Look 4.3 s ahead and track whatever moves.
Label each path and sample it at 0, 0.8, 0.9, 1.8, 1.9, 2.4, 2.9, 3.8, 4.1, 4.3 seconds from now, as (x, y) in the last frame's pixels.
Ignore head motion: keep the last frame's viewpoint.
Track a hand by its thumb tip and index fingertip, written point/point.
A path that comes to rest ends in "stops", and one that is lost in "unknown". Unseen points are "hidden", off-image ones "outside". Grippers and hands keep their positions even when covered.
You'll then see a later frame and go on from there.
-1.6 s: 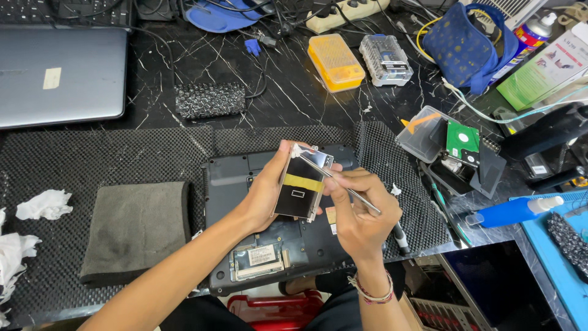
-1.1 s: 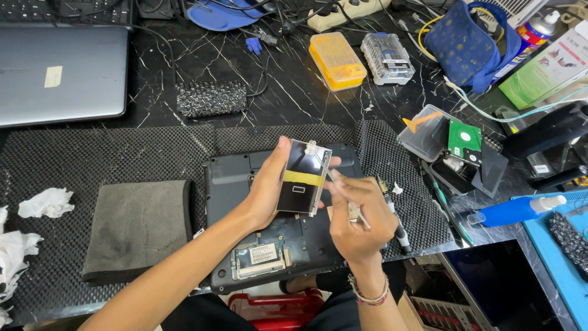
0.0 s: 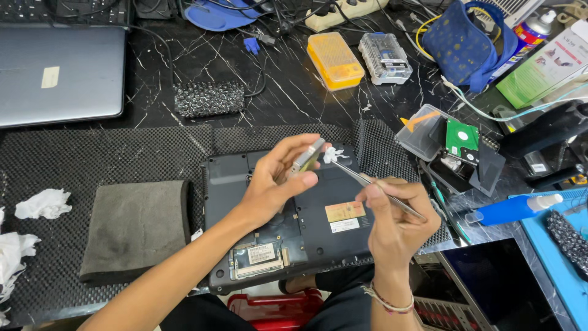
silver metal hard drive caddy: (306, 160) (304, 174) (305, 174) (306, 174) (306, 174) (312, 188) (313, 180) (307, 181) (310, 186) (312, 189)
metal tweezers: (379, 190) (368, 189) (367, 190) (379, 193) (382, 194) (382, 195) (352, 205) (360, 187) (371, 190) (373, 193)
small white tissue wad: (333, 155) (320, 155) (320, 154) (334, 160) (338, 160) (338, 161) (322, 159) (314, 165) (326, 167) (328, 169)
left hand: (315, 178)/(318, 139) (307, 165)/(331, 146) (305, 166)/(329, 147) (339, 211)/(316, 137) (332, 193)/(314, 137) (322, 176)/(313, 153) (318, 171)/(310, 154) (317, 182)/(314, 140) (323, 176)/(334, 149) (321, 178)/(334, 159)
right hand: (372, 186)/(376, 194) (363, 186)/(366, 189) (363, 185)/(366, 190) (378, 191)/(379, 194) (380, 192)/(382, 195) (381, 191)/(380, 197) (338, 193)/(342, 200) (354, 183)/(357, 185) (366, 188)/(370, 188) (364, 189)/(372, 194)

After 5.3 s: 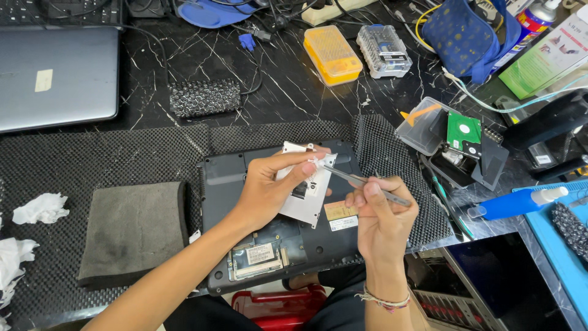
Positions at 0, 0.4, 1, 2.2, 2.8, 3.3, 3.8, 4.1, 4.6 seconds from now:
silver metal hard drive caddy: (306, 185) (303, 182) (305, 184) (308, 183) (306, 170) (309, 174) (294, 168) (305, 180) (304, 187)
metal tweezers: (367, 186) (366, 195) (365, 189) (358, 202) (368, 180) (365, 192) (383, 197) (362, 193) (360, 190)
small white tissue wad: (318, 164) (311, 159) (315, 161) (320, 151) (320, 155) (320, 160) (334, 156) (308, 165) (304, 170)
left hand: (311, 164)/(318, 158) (309, 163)/(319, 159) (310, 164)/(323, 160) (317, 171)/(316, 142) (316, 171)/(325, 140) (317, 173)/(328, 146) (303, 157)/(307, 134) (309, 182)/(322, 140) (294, 170)/(327, 141)
right hand: (369, 186)/(370, 184) (363, 196)/(369, 198) (367, 191)/(368, 192) (349, 195)/(359, 201) (360, 179)/(362, 175) (361, 184)/(362, 188) (378, 193)/(383, 199) (357, 191)/(360, 191) (355, 186)/(360, 190)

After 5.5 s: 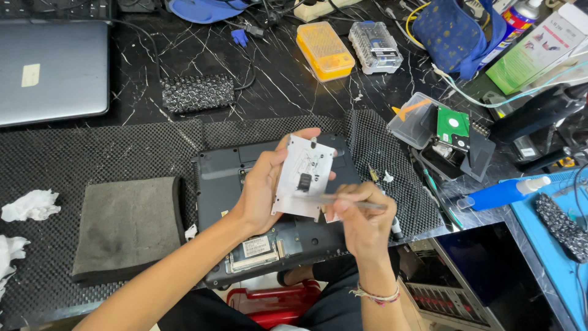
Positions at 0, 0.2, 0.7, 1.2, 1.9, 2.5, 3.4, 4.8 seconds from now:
silver metal hard drive caddy: (304, 177) (315, 181) (372, 195) (391, 186) (407, 177) (408, 157) (403, 150) (397, 157)
metal tweezers: (343, 200) (358, 208) (439, 228) (438, 226) (476, 230) (472, 220) (466, 217) (460, 232)
small white tissue wad: (292, 195) (302, 207) (394, 208) (410, 195) (418, 196) (426, 198) (426, 198) (422, 200)
left hand: (287, 153)/(320, 130) (296, 159)/(329, 138) (373, 179)/(379, 163) (405, 190)/(409, 156) (415, 181)/(426, 166) (412, 184)/(410, 137) (418, 173)/(405, 130) (415, 196)/(408, 197)
right hand: (336, 202)/(343, 205) (357, 206)/(363, 210) (440, 230)/(447, 231) (419, 216)/(428, 214) (482, 220)/(476, 224) (479, 220)/(466, 212) (473, 216)/(460, 211) (466, 229)/(458, 226)

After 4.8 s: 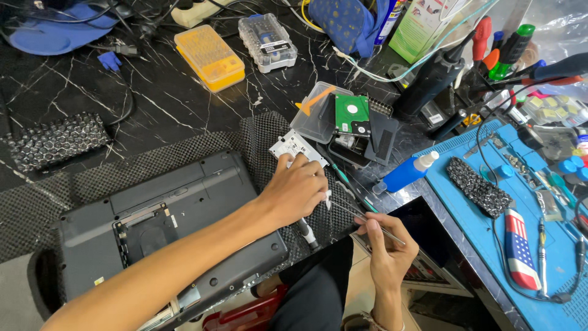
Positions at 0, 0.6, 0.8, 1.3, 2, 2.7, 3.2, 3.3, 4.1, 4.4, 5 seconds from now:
metal tweezers: (367, 222) (358, 221) (351, 222) (297, 226) (265, 227) (256, 234) (248, 241) (243, 244) (249, 238) (244, 232) (249, 231)
small white tissue wad: (328, 198) (318, 199) (300, 196) (228, 217) (178, 231) (154, 236) (150, 230) (148, 231) (176, 228) (170, 227) (160, 231)
left hand: (325, 193)/(320, 195) (313, 197)/(320, 196) (296, 192)/(301, 186) (222, 223)/(231, 223) (172, 238)/(179, 238) (173, 236)/(187, 225) (160, 221)/(176, 222) (159, 222)/(172, 224) (180, 238)/(188, 217) (168, 229)/(180, 223) (166, 231)/(181, 228)
right hand: (371, 219)/(366, 217) (369, 220)/(356, 217) (364, 222)/(352, 218) (307, 224)/(296, 221) (279, 227)/(270, 224) (268, 233)/(260, 231) (250, 248)/(253, 228) (249, 250)/(248, 232) (253, 243)/(252, 230) (249, 236)/(245, 223) (248, 237)/(250, 221)

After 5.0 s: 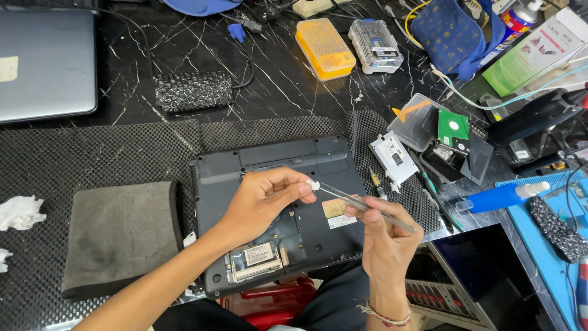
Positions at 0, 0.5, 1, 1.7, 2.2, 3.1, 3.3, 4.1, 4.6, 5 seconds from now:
metal tweezers: (367, 208) (358, 217) (360, 215) (358, 208) (355, 199) (297, 207) (284, 200) (282, 202) (286, 201) (297, 198)
small white tissue wad: (313, 185) (312, 188) (308, 183) (308, 185) (308, 186) (268, 176) (262, 175) stops
left hand: (308, 187)/(314, 189) (309, 193)/(315, 184) (304, 186)/(312, 182) (302, 191)/(314, 182) (299, 193)/(309, 180) (246, 149)/(267, 136) (241, 147)/(266, 138) (249, 141)/(279, 139) (229, 128)/(274, 132) (226, 128)/(273, 131)
right hand: (370, 213)/(367, 200) (350, 215)/(351, 209) (356, 217)/(358, 206) (357, 211)/(353, 199) (355, 197)/(350, 191) (286, 201)/(286, 202) (276, 208)/(275, 202) (276, 205)/(270, 203) (283, 207)/(280, 205) (291, 202)/(291, 198)

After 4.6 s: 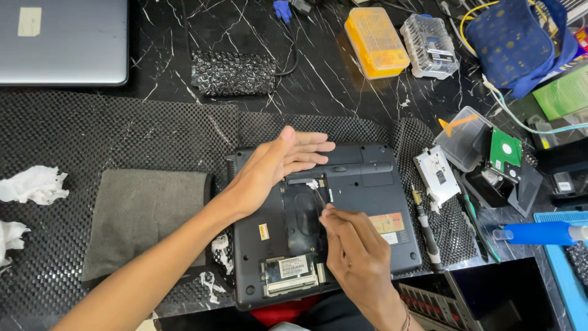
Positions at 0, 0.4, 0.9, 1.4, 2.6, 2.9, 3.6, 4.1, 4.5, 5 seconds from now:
metal tweezers: (332, 215) (344, 213) (340, 226) (333, 222) (347, 220) (349, 231) (367, 228) (374, 224) (377, 221) (378, 220)
small white tissue wad: (312, 185) (308, 187) (308, 187) (308, 187) (317, 185) (310, 201) (322, 197) (320, 191) (326, 195) (326, 197)
left hand: (289, 132)/(328, 137) (285, 131)/(326, 136) (287, 132)/(326, 137) (288, 133)/(328, 137) (287, 135)/(327, 139) (289, 135)/(327, 138) (311, 202)/(330, 186) (319, 194)/(319, 193) (323, 196)/(325, 194) (321, 203)/(327, 194)
right hand: (326, 221)/(324, 219) (336, 217)/(336, 212) (327, 219)/(331, 217) (319, 213)/(326, 209) (336, 212)/(337, 210) (334, 227)/(338, 219) (352, 220)/(356, 216) (366, 217)/(367, 217) (373, 216)/(370, 213) (375, 215)/(370, 212)

